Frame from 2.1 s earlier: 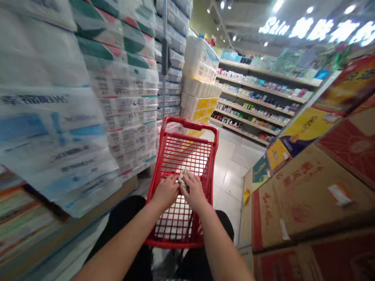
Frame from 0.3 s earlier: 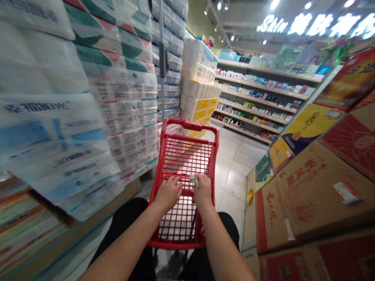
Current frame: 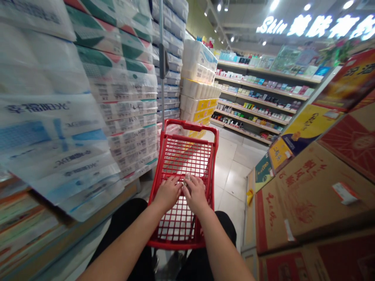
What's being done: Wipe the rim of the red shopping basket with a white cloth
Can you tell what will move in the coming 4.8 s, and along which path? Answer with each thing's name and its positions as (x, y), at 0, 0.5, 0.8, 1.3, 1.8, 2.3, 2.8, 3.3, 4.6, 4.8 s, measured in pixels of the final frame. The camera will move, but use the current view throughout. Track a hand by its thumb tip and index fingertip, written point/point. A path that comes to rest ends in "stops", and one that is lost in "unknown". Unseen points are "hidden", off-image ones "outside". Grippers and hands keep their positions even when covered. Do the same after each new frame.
red shopping cart: (184, 187) (184, 187) (184, 186) (184, 186) (183, 187) (185, 187) (184, 187) (185, 182) stops
white cloth: (187, 180) (191, 181) (191, 182) (191, 183) (190, 184) (195, 181) (192, 184) (193, 177) (194, 176) (189, 178)
left hand: (180, 189)/(183, 185) (181, 187)/(184, 185) (181, 188)/(184, 185) (181, 188)/(183, 185) (181, 188)/(184, 185) (181, 188)/(183, 185) (181, 188)/(184, 185) (182, 184)/(184, 182) (182, 181)/(183, 179) (182, 180)/(183, 179)
right hand: (186, 187)/(184, 180) (193, 184)/(190, 176) (192, 184)/(189, 178) (192, 186)/(189, 180) (193, 188)/(188, 180) (196, 187)/(192, 178) (195, 186)/(191, 178) (195, 180)/(191, 173) (195, 180)/(191, 174) (193, 181)/(188, 176)

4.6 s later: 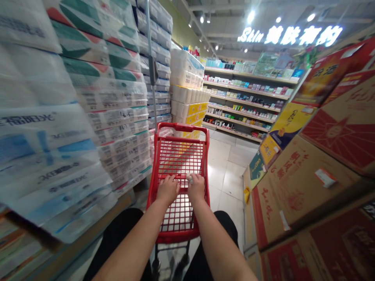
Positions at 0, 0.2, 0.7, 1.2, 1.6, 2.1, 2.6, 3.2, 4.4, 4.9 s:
white cloth: (190, 179) (185, 181) (188, 178) (184, 177) (186, 178) (182, 180) (185, 178) stops

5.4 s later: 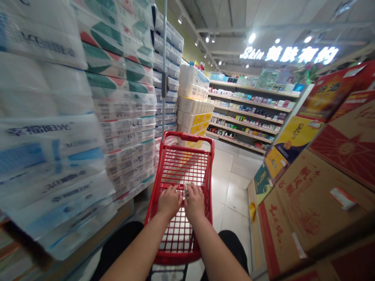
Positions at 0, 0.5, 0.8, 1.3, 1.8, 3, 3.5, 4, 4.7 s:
right hand: (189, 196)/(187, 185) (193, 194)/(189, 187) (195, 194)/(191, 188) (190, 198)/(184, 193) (194, 193)/(190, 186) (189, 192)/(184, 189) (190, 190)/(187, 187) (188, 193)/(183, 194) (190, 193)/(186, 190)

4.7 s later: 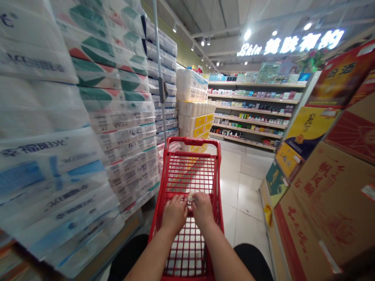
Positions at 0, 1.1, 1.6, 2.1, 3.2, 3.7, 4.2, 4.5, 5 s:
red shopping cart: (189, 206) (190, 206) (191, 206) (192, 210) (202, 194) (214, 200) (212, 202) (209, 206) (200, 197)
white cloth: (192, 197) (194, 203) (213, 191) (221, 195) (213, 212) (200, 213) (199, 230) (214, 230) (217, 224)
left hand: (185, 206)/(188, 204) (187, 208)/(189, 206) (187, 209)/(189, 206) (200, 214)/(197, 199) (204, 223)/(205, 215) (188, 213)/(183, 218) (176, 217)/(178, 221) (174, 215)/(176, 222) (190, 208)/(191, 212)
right hand: (196, 201)/(191, 198) (198, 204)/(195, 205) (214, 194)/(209, 195) (222, 197)/(216, 200) (215, 208)/(209, 206) (199, 220)/(193, 209) (204, 238)/(196, 231) (218, 235)/(211, 229) (222, 225)/(215, 217)

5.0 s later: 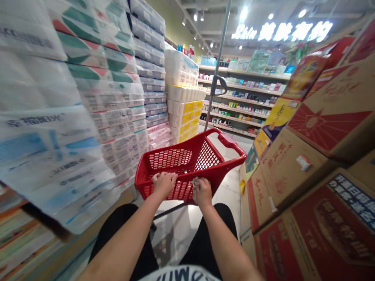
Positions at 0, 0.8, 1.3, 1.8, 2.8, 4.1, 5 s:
white cloth: (196, 187) (199, 188) (197, 188) (203, 188) (198, 188) (196, 189) (202, 195)
right hand: (200, 187)/(195, 182) (201, 186)/(198, 183) (202, 188)/(199, 183) (206, 185)/(206, 179) (201, 184)/(201, 179) (201, 182)/(199, 178) (209, 184)/(210, 183)

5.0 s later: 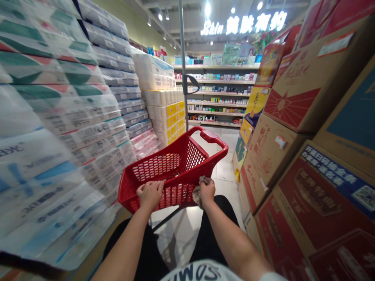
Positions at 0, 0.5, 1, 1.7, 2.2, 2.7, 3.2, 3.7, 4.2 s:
white cloth: (199, 192) (198, 191) (197, 189) (195, 186) (188, 191) (189, 196) (188, 199) (188, 202) (189, 208)
left hand: (162, 183)/(163, 186) (168, 174)/(169, 175) (181, 171)/(180, 177) (178, 170)/(178, 176) (172, 170)/(173, 177) (173, 171)/(175, 179) (174, 171)/(175, 179) (175, 169)/(176, 176) (176, 170)/(177, 176)

